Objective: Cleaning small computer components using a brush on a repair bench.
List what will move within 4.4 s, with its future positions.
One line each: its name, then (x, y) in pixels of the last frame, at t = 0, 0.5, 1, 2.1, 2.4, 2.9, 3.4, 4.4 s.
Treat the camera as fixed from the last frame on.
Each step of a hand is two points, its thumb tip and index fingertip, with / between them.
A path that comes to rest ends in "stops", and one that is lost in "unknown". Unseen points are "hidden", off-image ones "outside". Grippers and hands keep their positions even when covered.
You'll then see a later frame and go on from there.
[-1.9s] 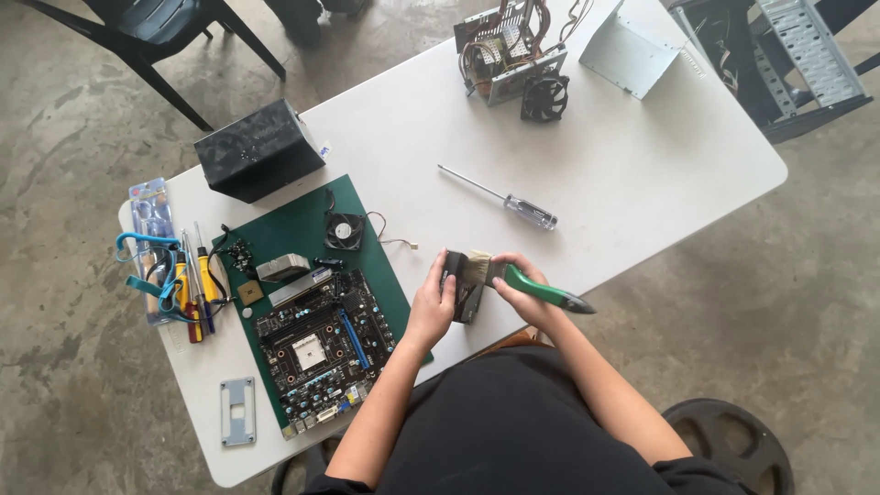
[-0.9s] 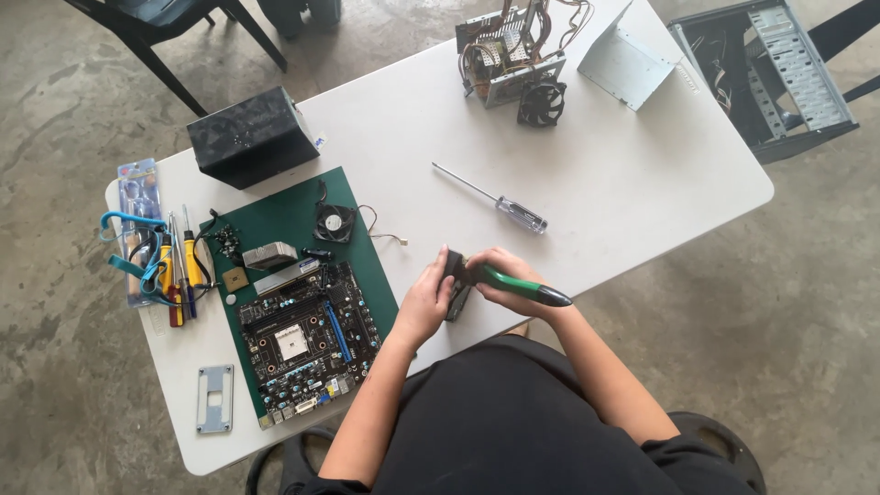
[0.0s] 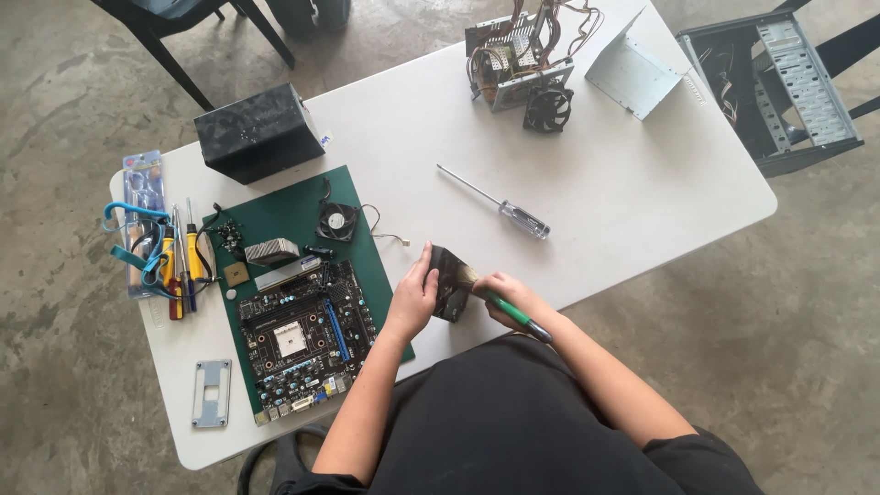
green-handled paintbrush: (500, 302) (493, 296) (501, 289) (495, 298) (504, 286) (520, 318) (505, 303) (520, 295)
right hand: (489, 305)/(473, 288) (471, 295)/(454, 279) (485, 289)/(469, 274) (475, 295)/(461, 278) (484, 287)/(474, 268) (489, 313)/(478, 295) (471, 301)/(459, 281) (509, 301)/(490, 292)

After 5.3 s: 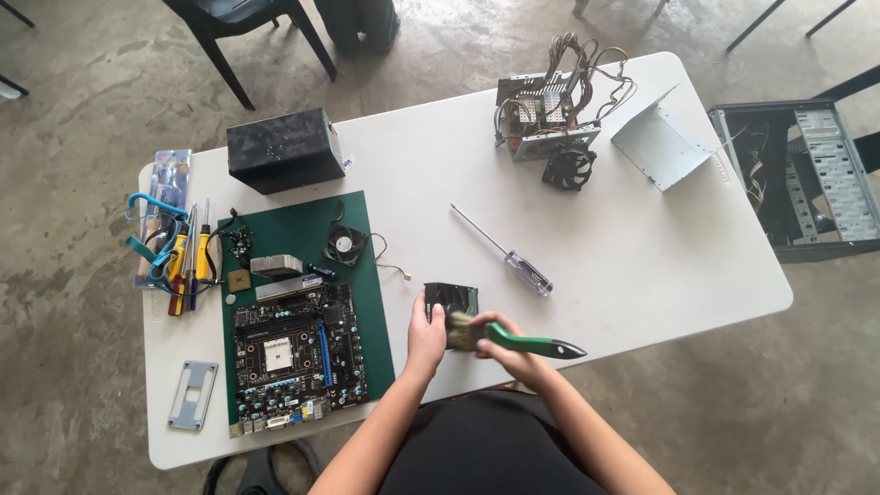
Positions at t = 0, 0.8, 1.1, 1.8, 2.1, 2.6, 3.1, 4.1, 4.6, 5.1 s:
green-handled paintbrush: (514, 341) (515, 317) (528, 304) (462, 348) (491, 319) (493, 324) (465, 354) (482, 350) (484, 333) (488, 313)
black hard drive with green circuit board: (451, 312) (456, 314) (450, 324) (439, 337) stops
left hand: (435, 305)/(425, 290) (434, 309)/(421, 295) (419, 316)/(407, 309) (420, 333)/(404, 320) (413, 328)/(402, 318) (413, 334)/(401, 323) stops
right hand: (477, 339)/(471, 320) (480, 325)/(471, 309) (505, 305)/(499, 285) (441, 349)/(433, 332) (477, 322)/(474, 306) (481, 326)/(476, 313) (449, 360)/(432, 341) (461, 352)/(453, 338) (463, 334)/(456, 321) (471, 313)/(463, 300)

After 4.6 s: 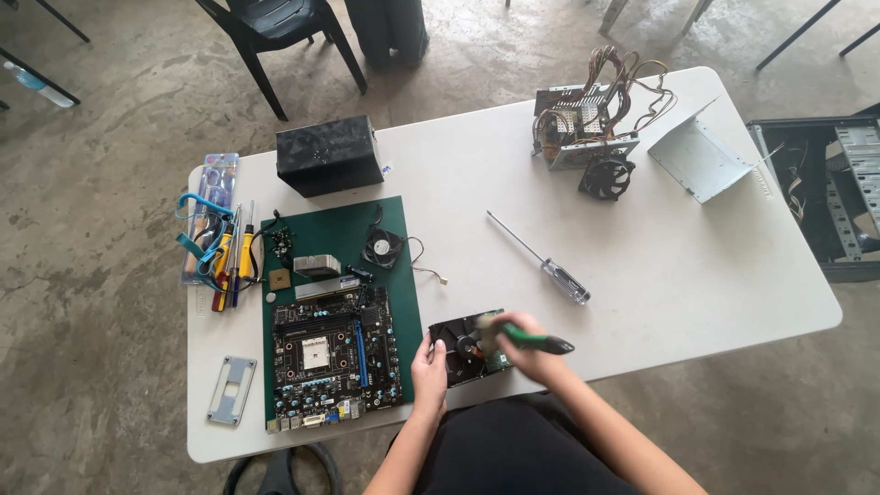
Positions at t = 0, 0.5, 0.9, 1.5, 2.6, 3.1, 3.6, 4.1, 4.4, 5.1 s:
green-handled paintbrush: (521, 336) (525, 316) (512, 307) (524, 314) (514, 303) (517, 307) (521, 296) (521, 302) (518, 301) (508, 295)
black hard drive with green circuit board: (469, 346) (474, 346) (474, 344) (464, 330) (477, 330) stops
left hand: (439, 341)/(430, 330) (442, 341)/(431, 328) (447, 334)/(435, 320) (451, 313)/(435, 300) (459, 316)/(457, 286) (454, 315)/(454, 281) (463, 311)/(465, 282) (456, 310)/(456, 279) (461, 310)/(461, 281) (457, 314)/(454, 284)
right hand: (500, 336)/(493, 323) (508, 315)/(500, 302) (490, 318)/(482, 302) (492, 313)/(490, 296) (485, 303)/(479, 289) (493, 314)/(482, 296) (496, 299)/(488, 283) (490, 308)/(483, 294) (491, 304)/(484, 290) (492, 294)/(485, 280)

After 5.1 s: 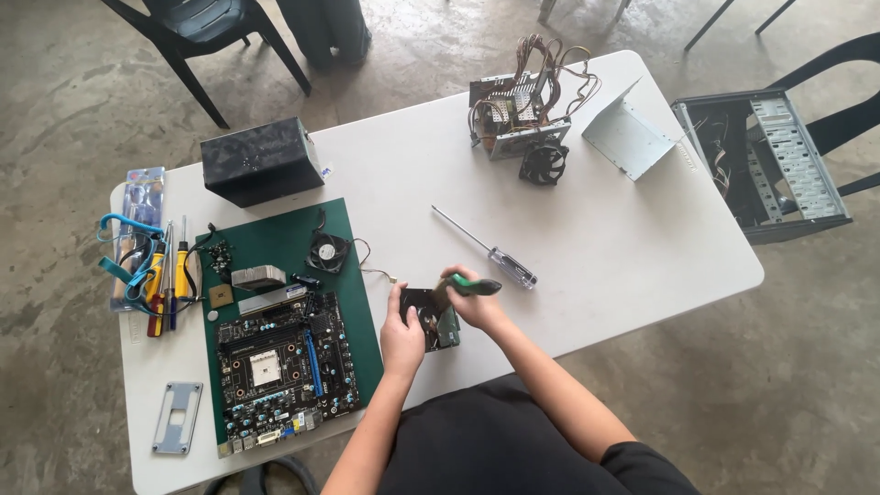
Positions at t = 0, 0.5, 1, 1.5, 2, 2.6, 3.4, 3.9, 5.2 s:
green-handled paintbrush: (462, 287) (464, 279) (469, 281) (490, 285) (482, 284) (475, 310) (490, 307) (473, 347) (470, 341)
right hand: (447, 288)/(438, 275) (440, 297)/(431, 281) (443, 297)/(433, 284) (468, 289)/(462, 277) (460, 292)/(453, 279) (451, 302)/(445, 291) (472, 302)/(466, 291) (452, 348)/(442, 337) (451, 346)/(444, 328)

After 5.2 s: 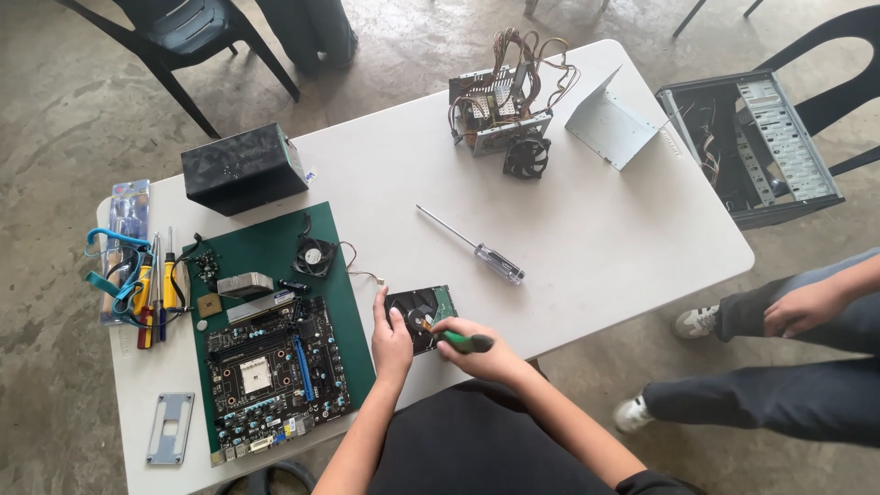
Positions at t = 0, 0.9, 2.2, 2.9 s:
green-handled paintbrush: (458, 340) (443, 313) (454, 300) (461, 294)
right hand: (439, 345)/(432, 328) (428, 318)/(420, 309) (436, 297)/(432, 288) (443, 291)/(443, 285)

